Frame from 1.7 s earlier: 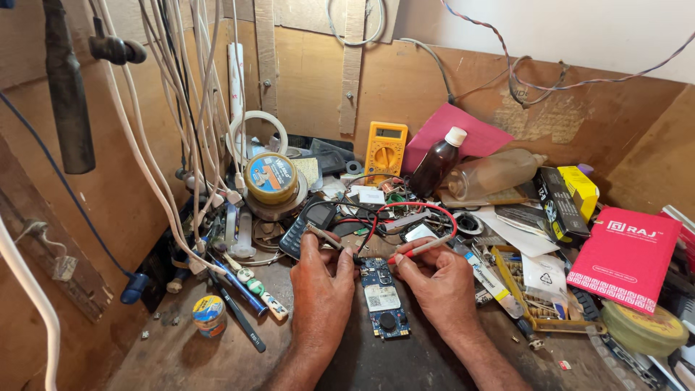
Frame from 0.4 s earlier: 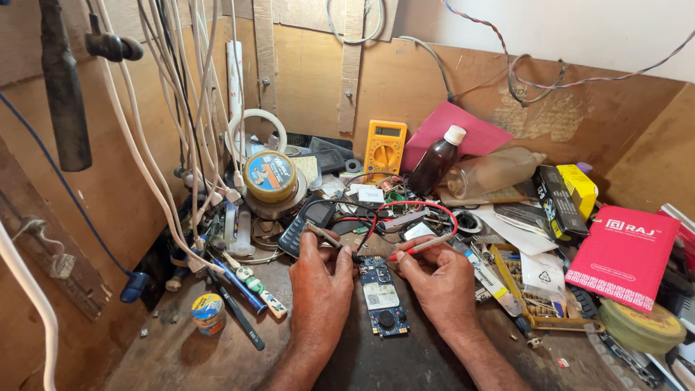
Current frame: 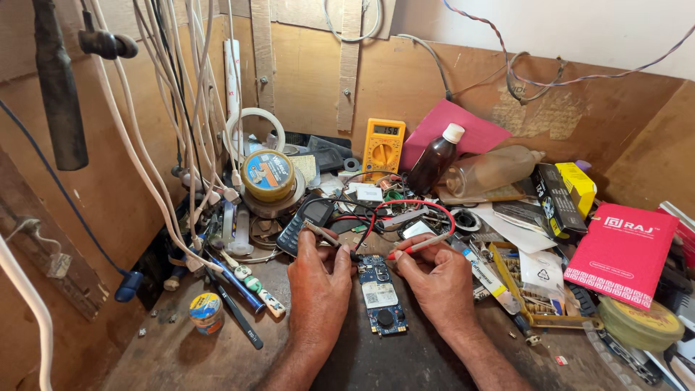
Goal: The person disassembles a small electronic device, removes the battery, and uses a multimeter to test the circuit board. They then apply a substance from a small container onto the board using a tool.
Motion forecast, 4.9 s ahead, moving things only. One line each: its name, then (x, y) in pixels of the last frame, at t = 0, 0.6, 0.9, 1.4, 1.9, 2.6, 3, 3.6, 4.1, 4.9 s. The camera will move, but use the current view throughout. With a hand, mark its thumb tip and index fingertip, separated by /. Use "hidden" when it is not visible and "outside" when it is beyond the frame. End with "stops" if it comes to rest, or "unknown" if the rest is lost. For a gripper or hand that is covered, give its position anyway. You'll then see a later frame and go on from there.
red multimeter probe: (419, 245) (418, 246) (420, 246) (417, 247) (414, 247) (414, 248) (413, 247) (413, 248) (424, 230) (365, 233)
black multimeter probe: (329, 239) (329, 240) (330, 240) (329, 240) (328, 239) (329, 241) (328, 240) (328, 240) (328, 240) (387, 222)
left hand: (346, 247)/(333, 241) (346, 247)/(334, 241) (345, 247)/(334, 241) (345, 248)/(332, 241) (345, 247)/(334, 241) (345, 247)/(333, 242) (345, 247)/(333, 242) (345, 248)/(331, 243) (341, 249)/(333, 239) (378, 244)/(377, 236)

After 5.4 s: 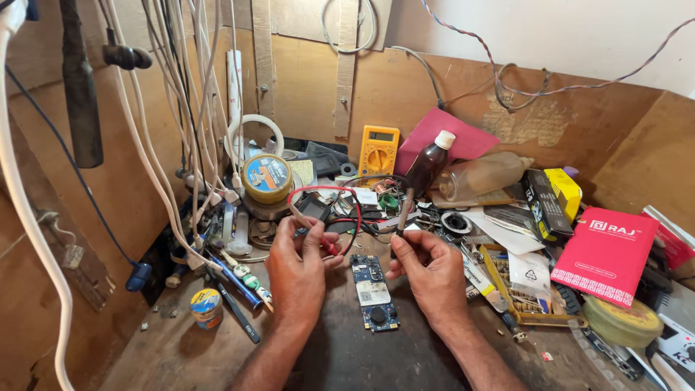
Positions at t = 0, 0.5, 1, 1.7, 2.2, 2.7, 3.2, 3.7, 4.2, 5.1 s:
red multimeter probe: (313, 229) (337, 231) (336, 235) stops
black multimeter probe: (404, 215) (406, 239) stops
left hand: (319, 224)/(320, 223) (355, 240)/(341, 232) (350, 240)/(336, 236) stops
right hand: (394, 241)/(394, 240) (386, 249)/(384, 241) (385, 252)/(384, 246) (385, 253)/(387, 248) (385, 251)/(387, 248) (394, 246)/(392, 245) stops

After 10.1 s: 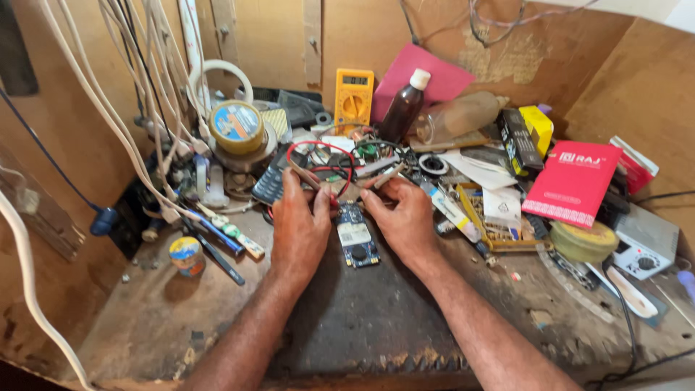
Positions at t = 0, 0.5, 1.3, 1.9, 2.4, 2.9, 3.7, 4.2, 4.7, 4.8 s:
red multimeter probe: (314, 182) (326, 179) (301, 154) stops
black multimeter probe: (380, 181) (340, 178) (298, 164) stops
blue phone circuit board: (354, 234) (354, 234) (360, 227) (355, 226) (344, 223) (351, 222) (349, 226) stops
left hand: (327, 185)/(313, 179) (352, 175)/(333, 188) (383, 242)/(342, 202) (350, 241)/(337, 197) (347, 243)/(338, 198) (344, 240)/(333, 195) (347, 240)/(329, 190) (342, 242)/(331, 199) (339, 241)/(325, 197) (338, 238)/(324, 196)
right hand: (365, 194)/(366, 188) (354, 196)/(353, 179) (393, 174)/(394, 177) (395, 174)/(397, 179) (351, 201)/(352, 191) (396, 176)/(396, 172) (367, 207)/(368, 202) (381, 189)/(381, 188) (370, 200)/(372, 195) (367, 201)/(368, 196)

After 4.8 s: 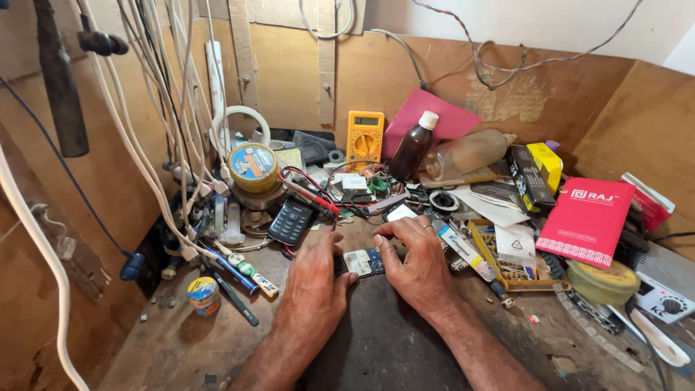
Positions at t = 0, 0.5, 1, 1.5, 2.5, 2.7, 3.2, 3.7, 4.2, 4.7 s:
yellow flux jar: (254, 181) (254, 181) (254, 181) (268, 145) (329, 261) (330, 263) (328, 242) stops
jar lid with blue label: (252, 163) (252, 163) (252, 163) (265, 134) (336, 242) (347, 241) (513, 231) (514, 239) stops
dark-handled screwdriver: (497, 288) (497, 288) (497, 288) (497, 288) (497, 288) (497, 288) (497, 288) (498, 284) (507, 267) (594, 192)
left hand: (352, 276)/(338, 235) (355, 277)/(341, 238) (296, 189)/(291, 148) (277, 156)/(269, 105) (343, 270)/(320, 213) (353, 277)/(327, 206) (351, 263)/(313, 207) (351, 262)/(310, 213) (352, 264)/(310, 211) (349, 259)/(312, 214)
right hand: (381, 240)/(382, 234) (379, 240)/(380, 232) (382, 237)/(383, 228) (388, 234)/(388, 227) (316, 276)/(333, 211) (338, 258)/(347, 227) (493, 249)/(518, 215) (495, 298)/(526, 306) (520, 284)/(533, 278) (603, 211)/(616, 197)

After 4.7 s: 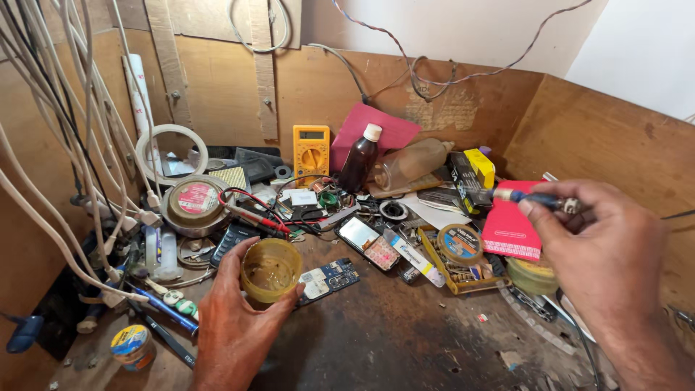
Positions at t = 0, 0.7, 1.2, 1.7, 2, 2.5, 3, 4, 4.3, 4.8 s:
yellow flux jar: (271, 272) (273, 272) (271, 273) (273, 275) (273, 275) (274, 272) (264, 266) (305, 208) (298, 207) (298, 207)
dark-handled screwdriver: (523, 198) (333, 268) (308, 286) (327, 276) (327, 279) (331, 279) (371, 265) (430, 287) (399, 282) (380, 289)
left hand: (300, 285)/(255, 241) (292, 287)/(256, 237) (290, 291)/(255, 239) (290, 293)/(256, 238) (290, 295)/(259, 238) (290, 293)/(259, 243) (293, 281)/(240, 241) (317, 235)/(291, 197) (315, 304)/(297, 258) (305, 302)/(278, 244)
right hand: (533, 212)/(542, 198) (338, 280)/(332, 259) (316, 290)/(310, 270) (328, 283)/(326, 268) (327, 287)/(323, 273) (330, 286)/(325, 276) (389, 263)/(376, 264) (443, 296)/(427, 284) (397, 284)/(390, 278) (380, 287)/(380, 281)

